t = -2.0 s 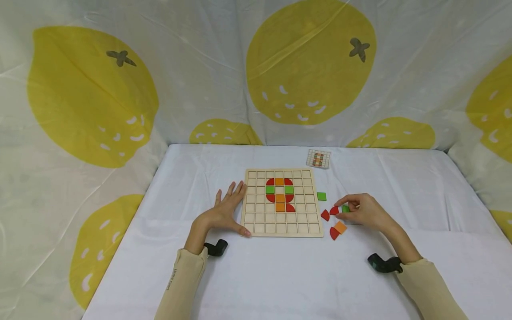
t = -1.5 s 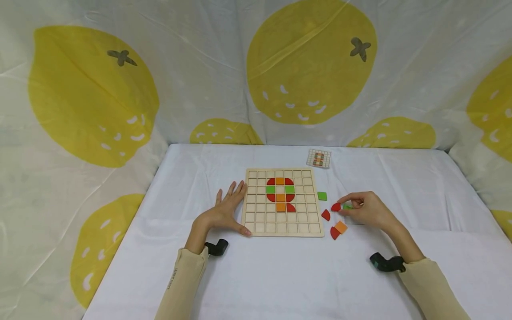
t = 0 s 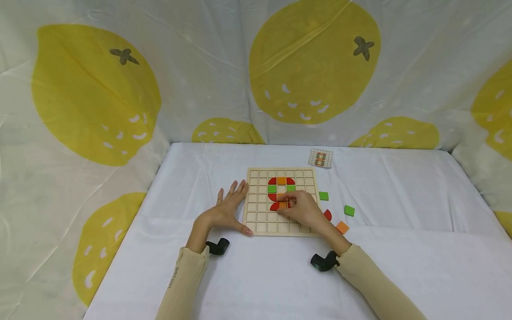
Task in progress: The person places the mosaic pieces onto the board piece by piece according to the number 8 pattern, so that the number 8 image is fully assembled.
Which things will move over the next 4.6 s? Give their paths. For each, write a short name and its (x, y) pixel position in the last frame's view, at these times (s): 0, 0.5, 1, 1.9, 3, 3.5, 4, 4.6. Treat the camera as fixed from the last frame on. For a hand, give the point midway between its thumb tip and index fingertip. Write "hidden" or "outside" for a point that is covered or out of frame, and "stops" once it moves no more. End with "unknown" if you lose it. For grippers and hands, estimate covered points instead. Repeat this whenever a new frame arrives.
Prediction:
right hand: (272, 207) (270, 206) (269, 207) (269, 206) (313, 196) (324, 197) (322, 198) (330, 201)

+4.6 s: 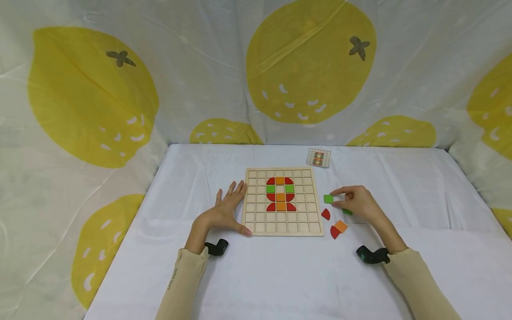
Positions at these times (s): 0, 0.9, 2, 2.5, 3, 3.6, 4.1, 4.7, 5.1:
green square tile: (328, 199) (297, 213) (291, 216) stops
right hand: (328, 200) (296, 216) (289, 218) (289, 214) (324, 211) (331, 218) (325, 215) (326, 218) (325, 220)

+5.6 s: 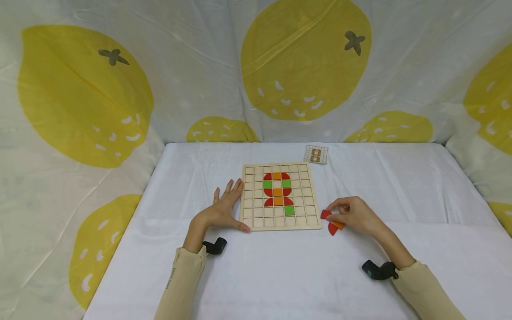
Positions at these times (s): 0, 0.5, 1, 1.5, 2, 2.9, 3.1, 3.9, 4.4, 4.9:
red quarter-circle tile: (326, 214) (310, 218) (294, 219) (292, 220) stops
right hand: (323, 217) (306, 220) (290, 222) (288, 222) (288, 221) (291, 217) (301, 215) (334, 223) (337, 220) (338, 219)

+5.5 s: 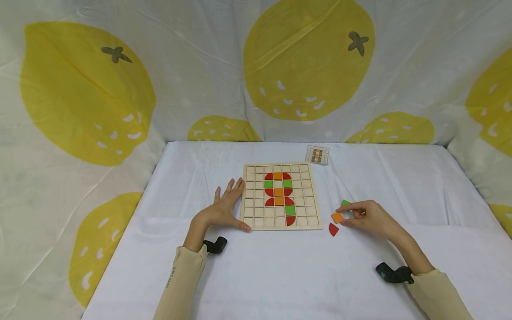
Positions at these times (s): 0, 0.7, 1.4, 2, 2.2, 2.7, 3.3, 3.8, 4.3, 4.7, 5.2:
orange square tile: (337, 218) (315, 215) (285, 218) (283, 219) stops
right hand: (336, 220) (313, 218) (283, 222) (280, 222) (278, 223) (275, 222) (276, 224) (295, 216) (325, 221) (328, 230) (331, 226)

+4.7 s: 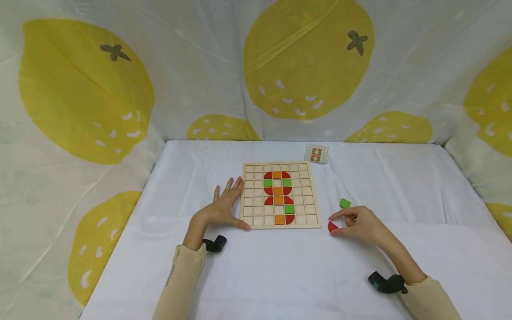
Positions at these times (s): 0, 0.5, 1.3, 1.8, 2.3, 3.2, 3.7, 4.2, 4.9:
red quarter-circle tile: (332, 227) (331, 222) (332, 218) (303, 213) (276, 217) (269, 219) stops
right hand: (327, 229) (330, 224) (331, 222) (301, 217) (273, 220) (265, 223) (269, 221) (314, 209) (344, 208)

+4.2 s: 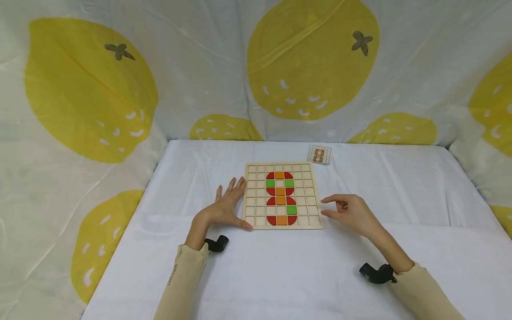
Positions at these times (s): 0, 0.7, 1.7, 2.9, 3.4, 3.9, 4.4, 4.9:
green square tile: (348, 205) (347, 205) (344, 205) (278, 210) (272, 210) stops
right hand: (317, 210) (346, 209) (343, 207) (275, 212) (269, 212) (269, 211) (270, 211) (279, 208)

